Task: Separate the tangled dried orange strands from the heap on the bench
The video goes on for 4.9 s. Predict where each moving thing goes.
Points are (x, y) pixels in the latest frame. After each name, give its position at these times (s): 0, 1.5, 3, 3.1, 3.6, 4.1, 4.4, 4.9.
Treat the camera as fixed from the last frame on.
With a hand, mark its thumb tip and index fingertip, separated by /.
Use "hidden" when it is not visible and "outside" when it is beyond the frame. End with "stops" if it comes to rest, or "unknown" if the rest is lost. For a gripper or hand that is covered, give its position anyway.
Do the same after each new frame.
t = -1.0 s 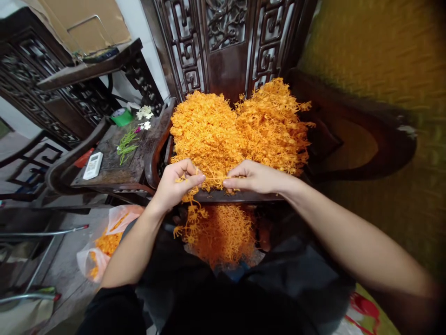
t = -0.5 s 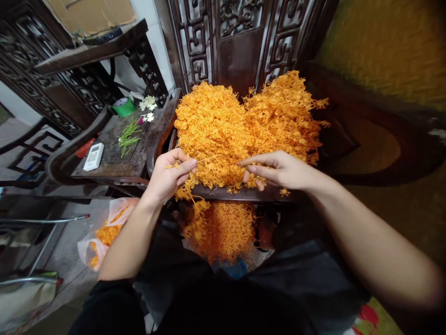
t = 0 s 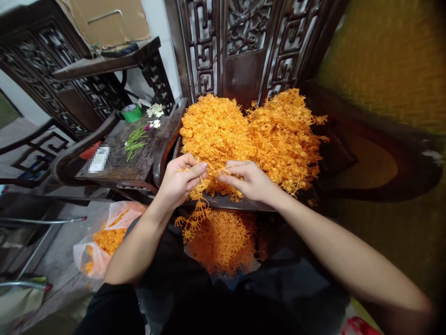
orange branching sprig: (198, 197) (191, 166) (158, 179) (149, 184) (174, 204) (182, 196) (174, 196) (205, 185)
left hand: (206, 162)/(192, 169) (182, 132)/(185, 148) (102, 153)/(112, 158) (96, 151)/(107, 160) (156, 150)/(161, 164) (166, 152)/(170, 161) (152, 150)/(161, 162) (173, 165)/(169, 148)
right hand: (222, 177)/(229, 186) (194, 161)/(200, 162) (263, 170)/(280, 161) (269, 168)/(284, 157) (226, 156)/(226, 148) (204, 91)/(207, 86) (185, 151)/(191, 149) (207, 175)/(211, 176)

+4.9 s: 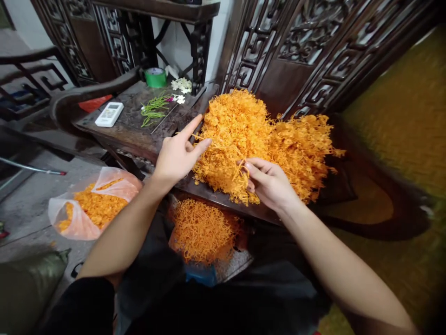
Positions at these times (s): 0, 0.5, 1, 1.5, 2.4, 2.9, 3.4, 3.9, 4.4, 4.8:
orange branching sprig: (233, 174) (237, 174) (242, 183) (256, 187) (223, 183) (219, 192) (198, 182) (235, 177) (236, 200) (237, 195)
left hand: (211, 142)/(208, 124) (174, 110)/(181, 127) (252, 186)/(240, 171) (241, 191)/(235, 175) (231, 174)/(227, 177) (226, 180)/(225, 184) (213, 155)/(206, 161) (231, 155)/(237, 162) (264, 189)/(248, 198) (261, 181)/(246, 195)
right hand: (243, 165)/(240, 168) (251, 166)/(246, 163) (243, 179)/(241, 168) (247, 166)/(250, 150) (248, 179)/(244, 160) (239, 198)/(229, 176) (308, 152)/(316, 157) (264, 168)/(256, 165) (254, 174)/(255, 161) (254, 185)/(250, 177)

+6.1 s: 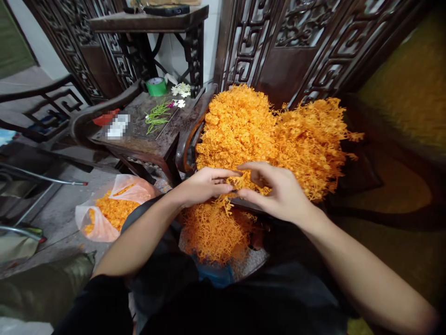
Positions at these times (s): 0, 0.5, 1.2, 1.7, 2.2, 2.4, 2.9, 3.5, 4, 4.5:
orange branching sprig: (230, 191) (225, 200) (228, 182) (219, 178) (226, 181) (224, 181) (225, 178) (229, 178) (226, 177) (249, 176)
left hand: (237, 190)/(244, 180) (234, 188)/(239, 166) (238, 167)/(236, 158) (223, 162)/(217, 149) (229, 156)/(223, 145) (231, 156)/(224, 145) (224, 153)/(221, 143) (220, 152)/(219, 141) (220, 152)/(219, 143) (232, 165)/(236, 156)
right hand: (239, 186)/(237, 171) (258, 161)/(259, 175) (273, 153)/(256, 163) (307, 131)/(307, 150) (282, 158)/(273, 163) (254, 177)/(252, 180) (264, 170)/(260, 165) (260, 174)/(257, 175) (267, 169)/(259, 159) (268, 168)/(268, 170)

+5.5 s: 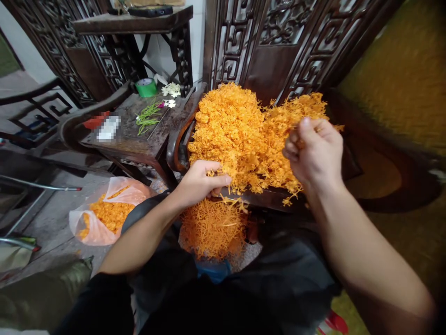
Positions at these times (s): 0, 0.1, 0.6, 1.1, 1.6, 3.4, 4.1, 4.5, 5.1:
left hand: (233, 180)/(219, 189) (234, 186)/(221, 193) (232, 192)/(222, 198) (231, 188)/(229, 188) (241, 207)/(238, 156) (228, 231)/(230, 236) (224, 218)/(227, 220) (256, 219)/(249, 211) (335, 112)/(341, 112)
right hand: (290, 130)/(278, 143) (277, 133)/(275, 139) (256, 150)/(251, 153) (273, 142)/(275, 147) (229, 195)/(218, 168) (216, 106)/(226, 96) unknown

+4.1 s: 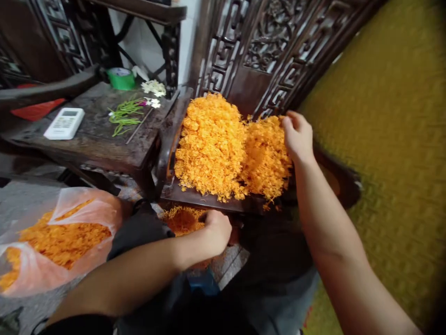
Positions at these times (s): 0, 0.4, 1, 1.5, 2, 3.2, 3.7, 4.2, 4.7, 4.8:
bushy orange branching sprig: hidden hidden (297, 128) (424, 69) (362, 137) (245, 161) (269, 169) (277, 174) (286, 187) (279, 185)
left hand: (218, 229)/(220, 231) (250, 228)/(241, 220) (301, 132)/(304, 132) (417, 56)/(406, 62) (367, 121)/(337, 116) (249, 179)/(235, 171) (259, 210)/(264, 211) (248, 183)/(261, 174) (275, 189)/(255, 180) (271, 185)/(252, 175)

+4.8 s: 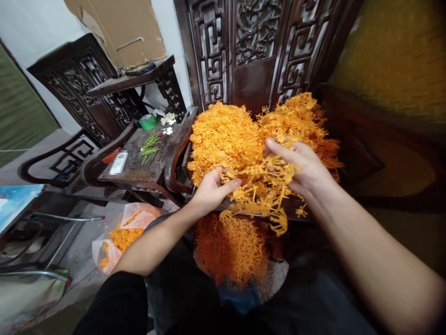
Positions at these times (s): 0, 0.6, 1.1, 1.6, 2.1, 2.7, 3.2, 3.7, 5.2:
bushy orange branching sprig: (265, 183) (272, 201) (251, 173) (236, 182) (229, 196) (214, 192) (220, 188) (225, 197) (224, 216)
left hand: (247, 185)/(239, 177) (202, 177)/(249, 213) (254, 182)/(247, 175) (238, 182)/(231, 191) (233, 189)/(216, 199) (226, 170)/(212, 189) (227, 170)/(217, 189) (226, 173)/(223, 188) (234, 195)/(222, 208)
right hand: (262, 141)/(268, 147) (267, 141)/(274, 135) (259, 138)/(257, 156) (254, 156)/(251, 151) (280, 133)/(285, 137) (226, 185)/(230, 153) (223, 175)/(225, 156) (273, 125)/(270, 142) (238, 148)/(235, 142)

